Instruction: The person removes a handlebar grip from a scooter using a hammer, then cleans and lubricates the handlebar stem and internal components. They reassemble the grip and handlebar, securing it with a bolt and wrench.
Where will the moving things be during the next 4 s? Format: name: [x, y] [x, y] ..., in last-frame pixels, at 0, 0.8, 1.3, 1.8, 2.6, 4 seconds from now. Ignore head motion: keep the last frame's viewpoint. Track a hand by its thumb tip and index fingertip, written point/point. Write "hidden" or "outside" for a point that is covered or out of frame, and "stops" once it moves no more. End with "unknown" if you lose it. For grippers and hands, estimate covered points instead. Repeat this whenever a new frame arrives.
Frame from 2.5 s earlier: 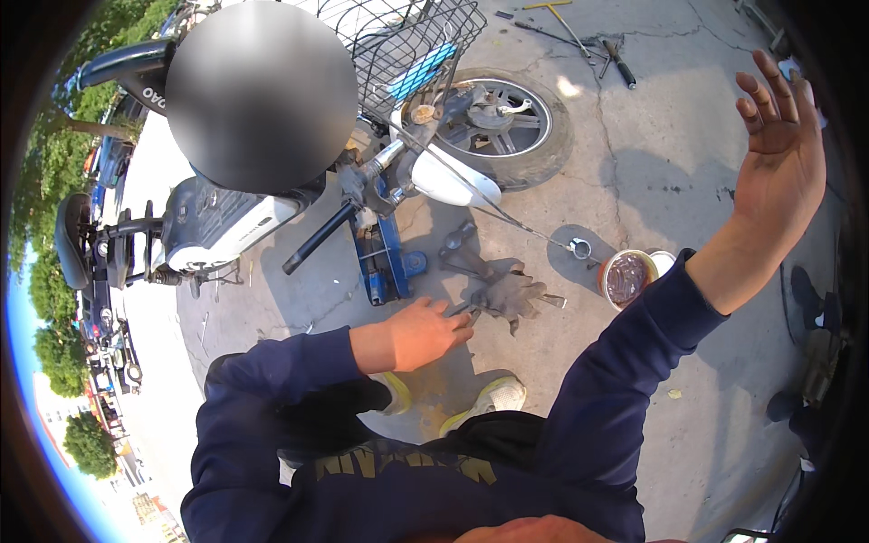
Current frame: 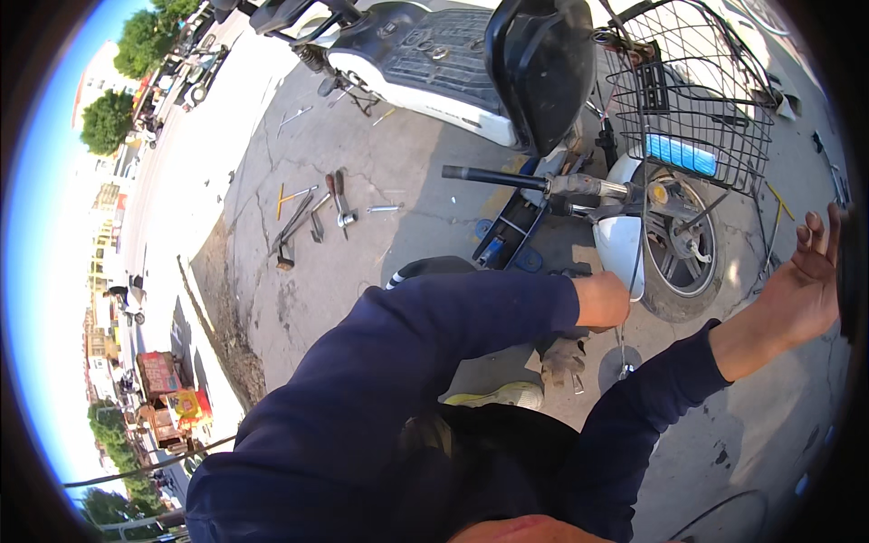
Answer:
left hand: [602, 318]/[604, 312] outside outside outside [436, 6]/outside [544, 166]/[516, 94]

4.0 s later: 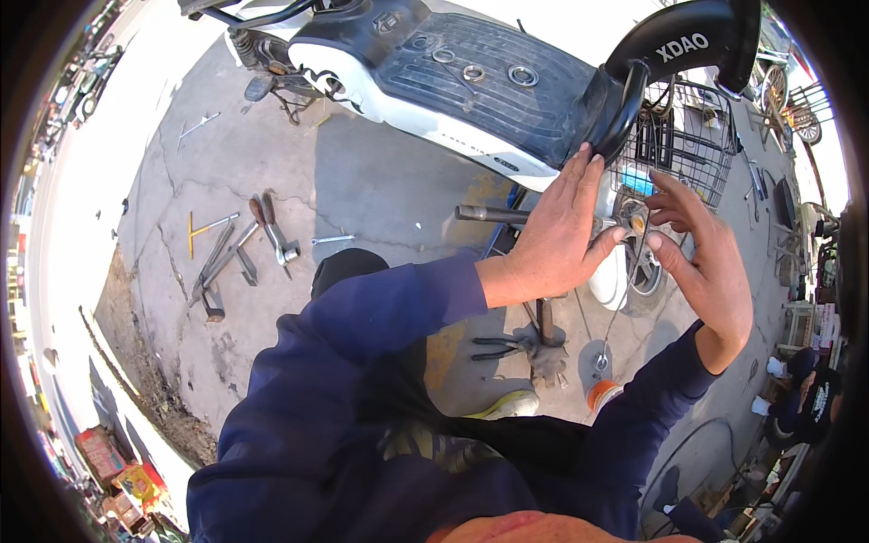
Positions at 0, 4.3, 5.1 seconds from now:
scooter front fork with wheel and white fender: [627, 250] [678, 290] [647, 297]
left hand: [618, 236]/[592, 158] [728, 216]/[712, 216] [598, 195]/[606, 203]
right hand: [655, 238]/[663, 174] [775, 334]/[784, 308] [700, 293]/[702, 302]

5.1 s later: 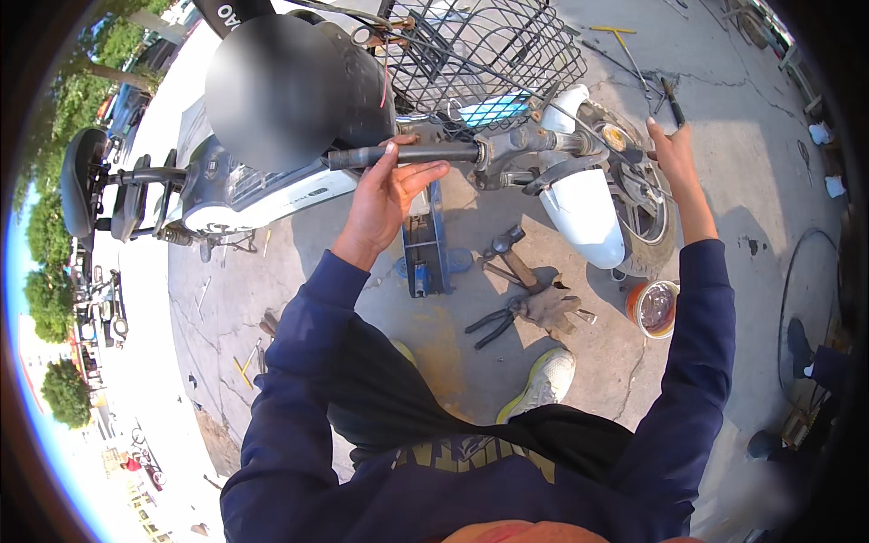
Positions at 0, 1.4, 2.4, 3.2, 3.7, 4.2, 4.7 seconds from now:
scooter front fork with wheel and white fender: [577, 170] [550, 194] [548, 198] [543, 195] [547, 215] stops
small metal bearing ring: hidden hidden hidden hidden [393, 250] [391, 247] [339, 259]
left hand: [385, 146]/[414, 139] [396, 183]/[409, 188] [448, 195]/[444, 166] [419, 201]/[413, 179] [398, 254]/[396, 238] [400, 255]/[400, 235] [341, 271]/[345, 249]
right hand: [643, 112]/[664, 119] [482, 269]/[479, 211] [496, 283]/[491, 226] [480, 278]/[478, 221] [461, 277]/[451, 225] [474, 285]/[466, 238] [436, 291]/[430, 245]

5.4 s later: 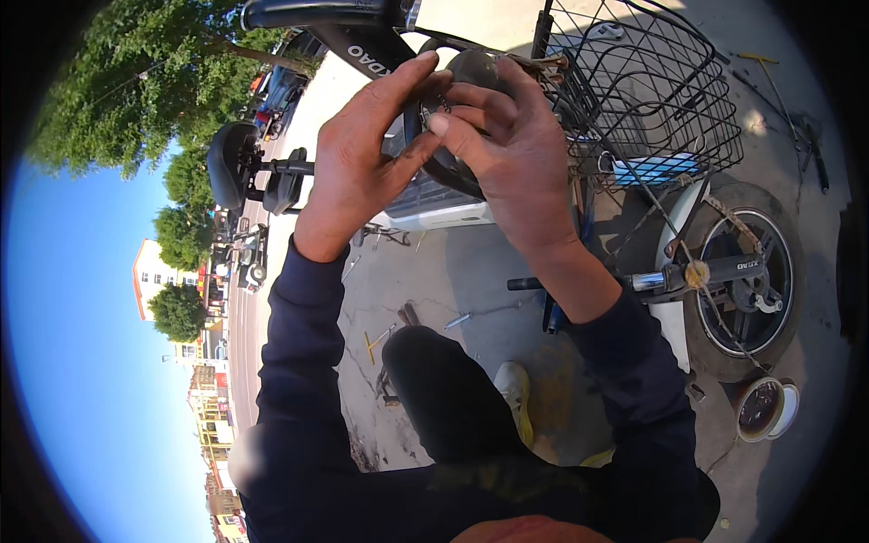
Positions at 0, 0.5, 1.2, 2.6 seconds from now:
small metal bearing ring: [434, 110] [432, 50] [397, 23] [400, 28]
left hand: [428, 130]/[428, 51] [388, 74]/outside [386, 38]/outside [407, 44]/[418, 6]
right hand: [429, 121]/[483, 63] [424, 62]/[479, 41] [402, 33]/[436, 19] [404, 84]/[406, 31]

